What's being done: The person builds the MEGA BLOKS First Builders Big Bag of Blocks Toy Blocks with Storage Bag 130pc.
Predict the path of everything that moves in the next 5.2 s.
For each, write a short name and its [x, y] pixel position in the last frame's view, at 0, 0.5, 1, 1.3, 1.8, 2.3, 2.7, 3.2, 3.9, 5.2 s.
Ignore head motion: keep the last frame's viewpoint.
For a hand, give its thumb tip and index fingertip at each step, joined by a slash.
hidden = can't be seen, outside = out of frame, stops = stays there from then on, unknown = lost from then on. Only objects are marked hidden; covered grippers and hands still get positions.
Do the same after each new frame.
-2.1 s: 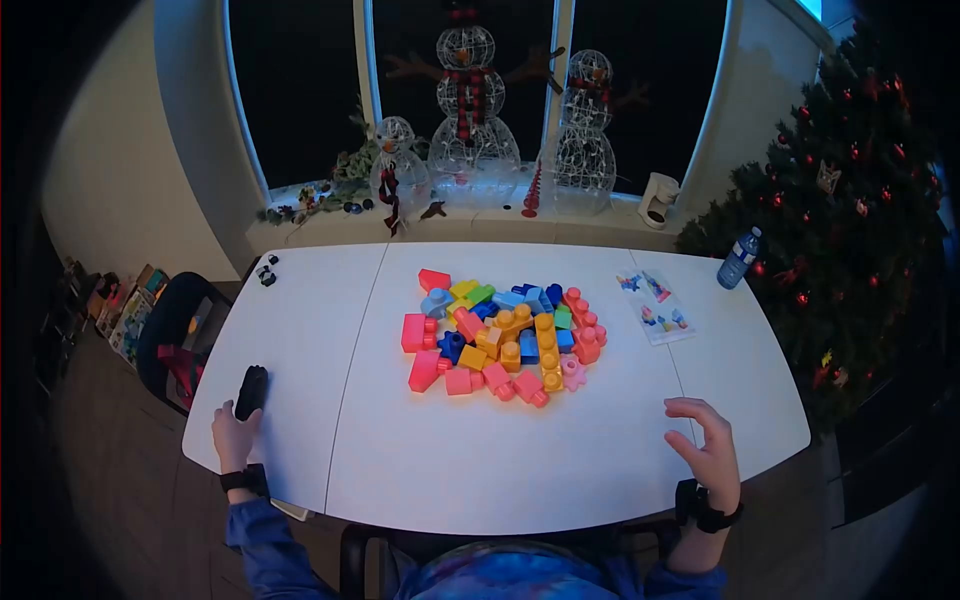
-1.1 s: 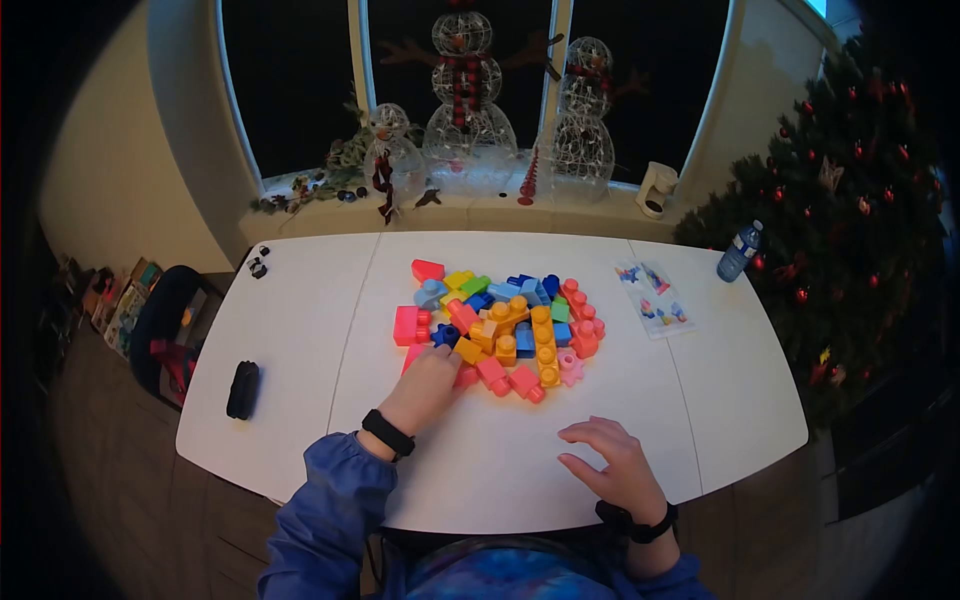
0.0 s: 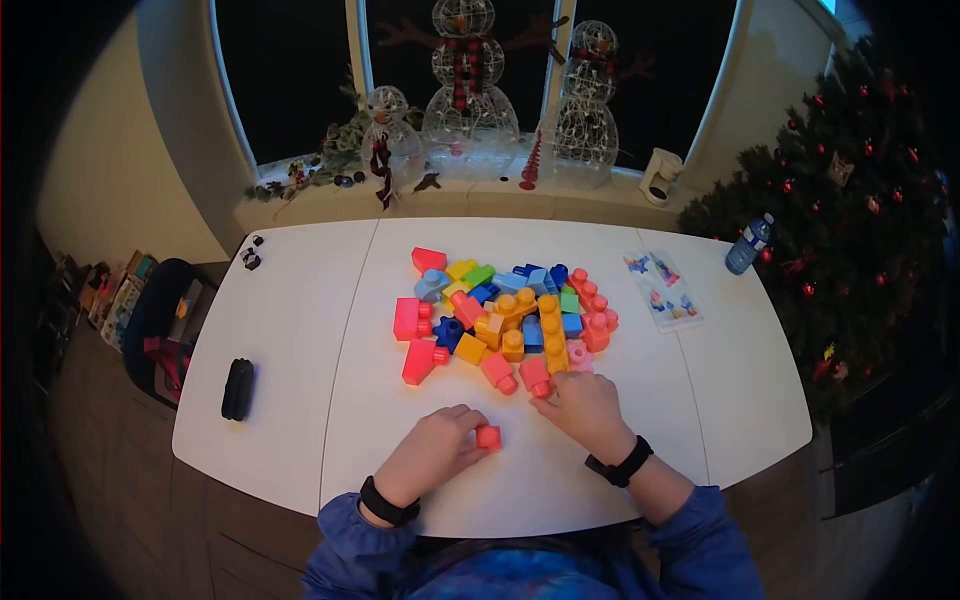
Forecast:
small pink block: [535, 378] [539, 413] [510, 438] [511, 439] [508, 437] [505, 434] [507, 436] [507, 436] [507, 436] [513, 428]
small pink block: [498, 374] [498, 374] [498, 374] [498, 374] [517, 378] [529, 434] [529, 435] [530, 437] [530, 437] [536, 427]
small pink block: [468, 309] [468, 309] [468, 309] [468, 309] [468, 309] [468, 309] [468, 309] [472, 315] [520, 397] [558, 426]
left hand: [488, 451]/[483, 428] [485, 454]/[480, 434] [489, 455]/[487, 427] [508, 455]/[505, 424] [500, 450]/[497, 428] [496, 449]/[493, 427] [484, 417]/[478, 371] [455, 310]/[477, 302] [512, 419]/[527, 374] [500, 440]/[500, 416]
right hand: [537, 403]/[558, 394] [547, 426]/[557, 405] [512, 449]/[521, 428] [504, 394]/[519, 369] [527, 392]/[533, 362] [531, 444]/[530, 426] [536, 440]/[539, 409] [535, 441]/[540, 413] [530, 415]/[531, 379] [544, 442]/[546, 417]

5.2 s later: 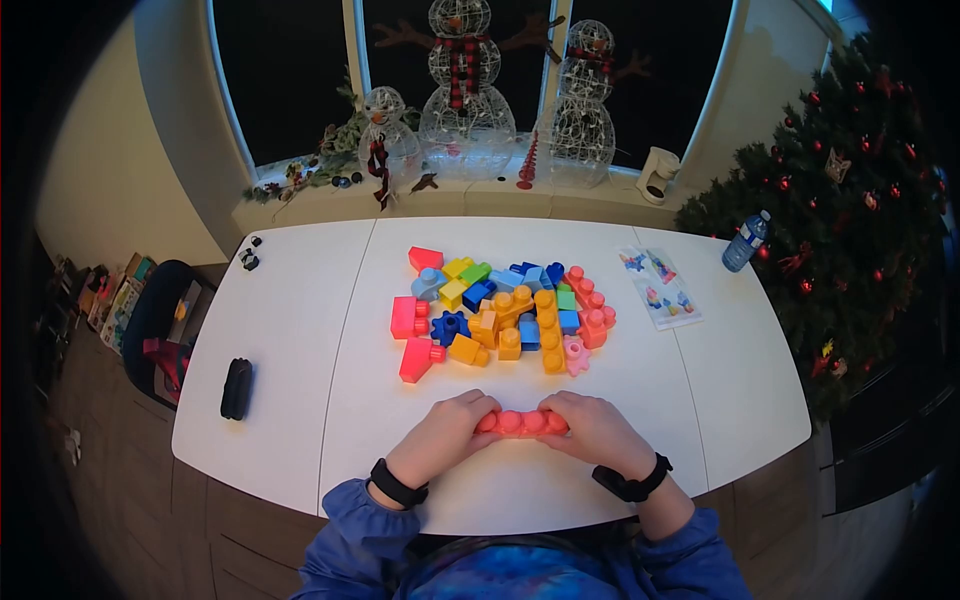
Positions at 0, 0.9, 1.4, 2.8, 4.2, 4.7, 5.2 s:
red sloped block: [418, 358] [418, 358] [429, 356] [470, 450] [475, 449] [473, 445] [471, 442]
red two-stud block: [408, 316] [408, 316] [408, 316] [408, 316] [496, 413] [526, 448] [519, 443]
left hand: [496, 437]/[497, 413] [499, 433]/[499, 408] [436, 377]/[425, 337] [466, 466]/[463, 441] [491, 442]/[495, 379] [486, 467]/[490, 400] [484, 450]/[484, 392]
right hand: [541, 438]/[543, 413] [542, 434]/[545, 407] [551, 436]/[555, 400] [538, 432]/[544, 421] [521, 416]/[511, 390] [538, 459]/[545, 439] [531, 452]/[539, 428]

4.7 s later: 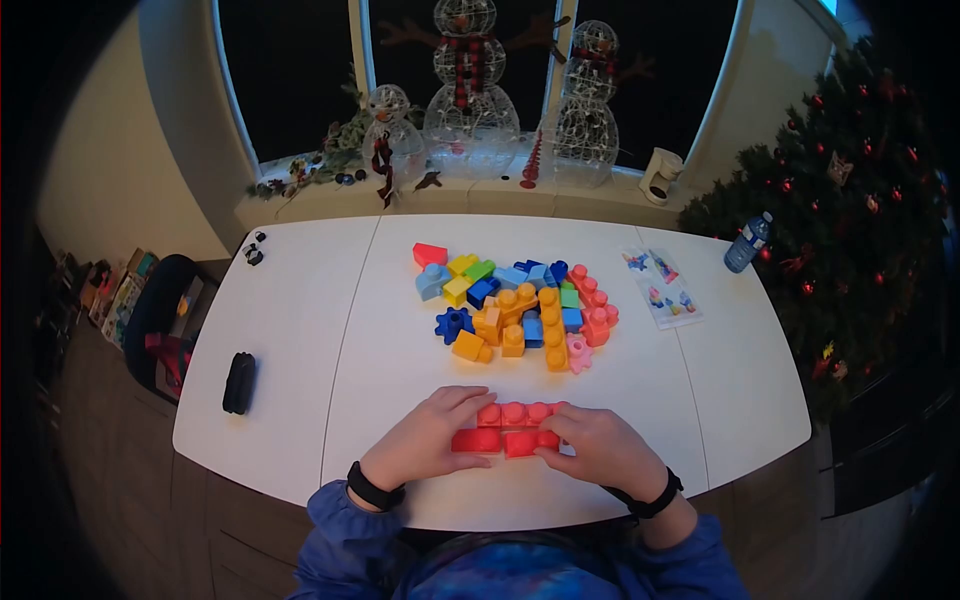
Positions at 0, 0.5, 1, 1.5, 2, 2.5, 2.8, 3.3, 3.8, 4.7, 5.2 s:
red sloped block: [429, 255] [429, 255] [437, 255] [424, 253] [529, 394] [571, 446] [570, 437] [579, 431] stops
long orange four-stud block: [554, 328] [554, 328] [554, 328] [554, 328] [554, 328] [554, 328] [554, 328] [552, 327] [567, 331] [525, 410] [527, 410]
left hand: [489, 463]/[494, 396] [487, 445]/[488, 388] [411, 270]/[446, 242] [420, 270]/[430, 243] [519, 423]/[517, 365] [493, 461]/[493, 395] [488, 454]/[494, 403] [488, 453]/[495, 401] [486, 434]/[478, 373] [483, 423]/[493, 401] [482, 422]/[494, 401]
right hand: [541, 454]/[548, 435] [534, 448]/[543, 423] [545, 429]/[551, 413] [553, 420]/[560, 401] [522, 413]/[540, 377] [568, 457]/[568, 436] [561, 451]/[560, 426] [546, 374]/[563, 351] [582, 364]/[595, 346] [571, 420]/[564, 400] [612, 311]/[613, 301]

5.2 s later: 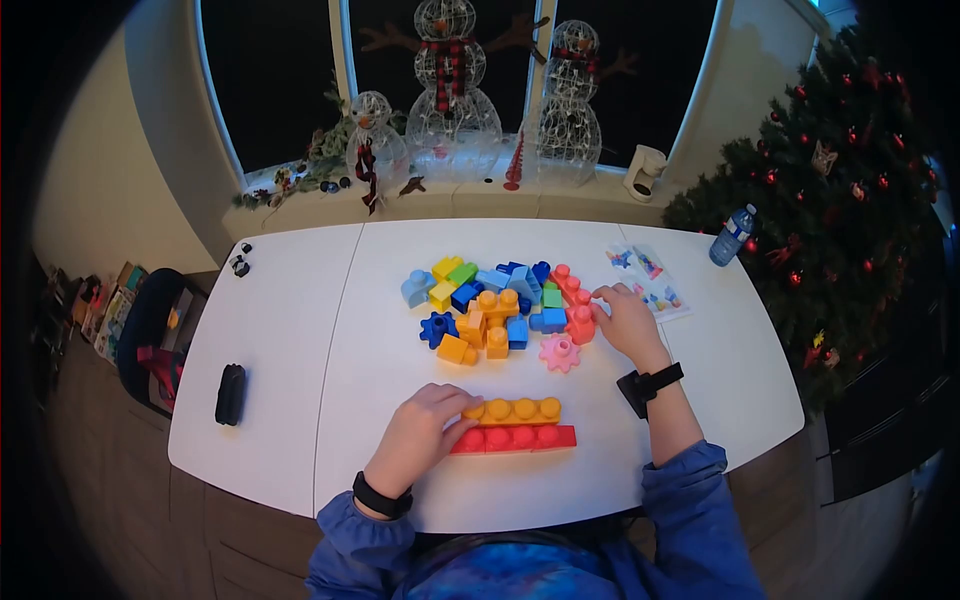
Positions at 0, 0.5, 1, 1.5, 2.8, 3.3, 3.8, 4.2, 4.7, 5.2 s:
long pink four-stud block: [574, 295] [605, 280] [515, 434] stops
small orange block: [456, 351] [456, 351] [456, 351] [456, 351] [461, 354] [472, 398] stops
orange two-stud block: [498, 303] [498, 303] [498, 303] [498, 303] [498, 303] [498, 303] [498, 303] [498, 303] [503, 301] [505, 411]
left hand: [468, 424]/[478, 403] [469, 428]/[478, 404] [475, 456]/[474, 398] [475, 456]/[473, 400] [450, 363]/[456, 339] [462, 417]/[461, 385] [473, 437]/[470, 380] [483, 449]/[484, 386] stops
right hand: [595, 309]/[596, 300] [624, 303]/[627, 291] [568, 439]/[558, 418] [558, 444]/[551, 431] [549, 440]/[546, 400] [550, 441]/[547, 402] [548, 441]/[546, 401] [535, 360]/[526, 334] [519, 310]/[512, 296] [506, 438]/[527, 417]

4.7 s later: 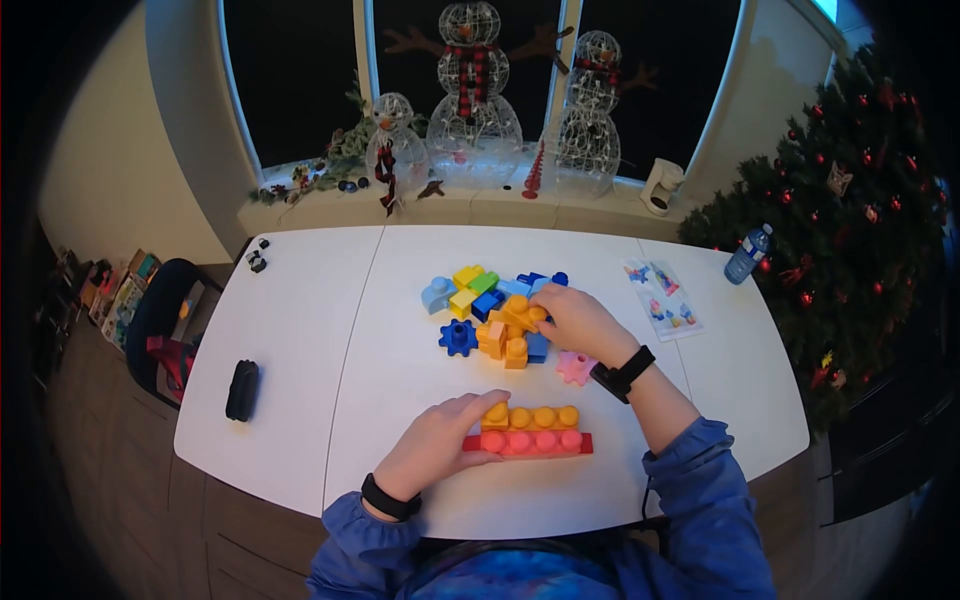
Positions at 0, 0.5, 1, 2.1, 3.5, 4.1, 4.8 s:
orange two-stud block: [525, 312] [525, 422] stops
orange two-stud block: [492, 337] [492, 337] [492, 337] [536, 334] [547, 423] stops
small orange block: [516, 352] [516, 352] [516, 352] [516, 352] [516, 352] [518, 355] [574, 403]
right hand: [540, 322]/[533, 307] [524, 449]/[546, 429] [514, 453]/[539, 436] [544, 350]/[538, 313] [552, 435]/[546, 403] [520, 361]/[512, 342] [573, 418]/[571, 397]

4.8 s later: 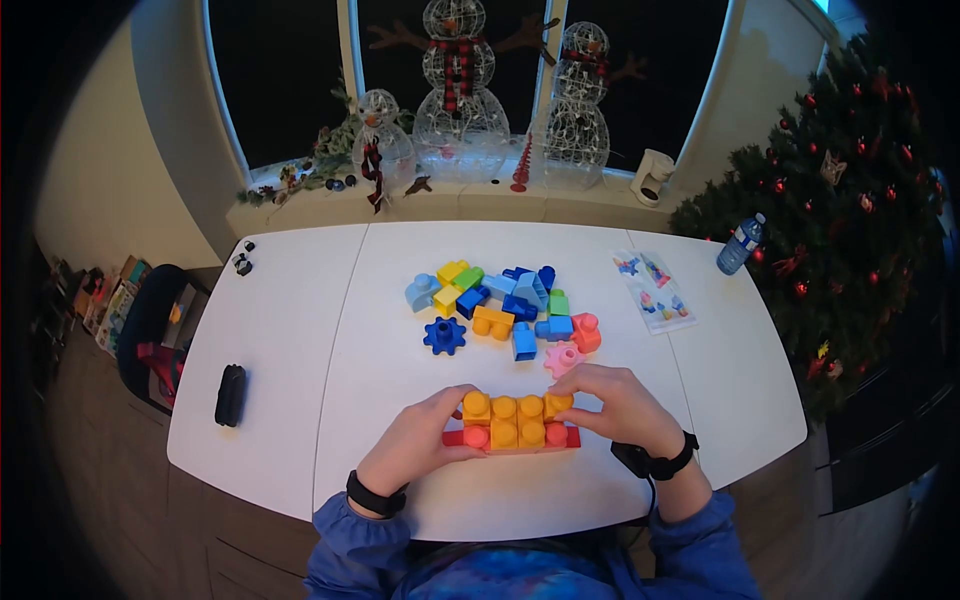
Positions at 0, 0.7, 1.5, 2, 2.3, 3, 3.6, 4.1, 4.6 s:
orange two-stud block: [492, 322] [492, 322] [485, 328] [494, 337] [514, 312] [517, 403] [517, 391] stops
light blue sloped block: [422, 291] [422, 291] [422, 291] [422, 291] [422, 291] [422, 291] [422, 291] [418, 288] [484, 421]
left hand: [485, 453]/[474, 395] [488, 454]/[481, 385] [485, 453]/[481, 392] [485, 454]/[480, 393] [484, 454]/[480, 394] [484, 453]/[481, 393] [450, 371]/[438, 320] [412, 300]/[410, 271] [455, 437]/[470, 411]
right hand: [560, 417]/[557, 395] [549, 403]/[547, 373] [497, 339]/[481, 319] [505, 353]/[484, 329] [519, 339]/[499, 304] [514, 401]/[513, 398] [552, 402]/[548, 374] stops

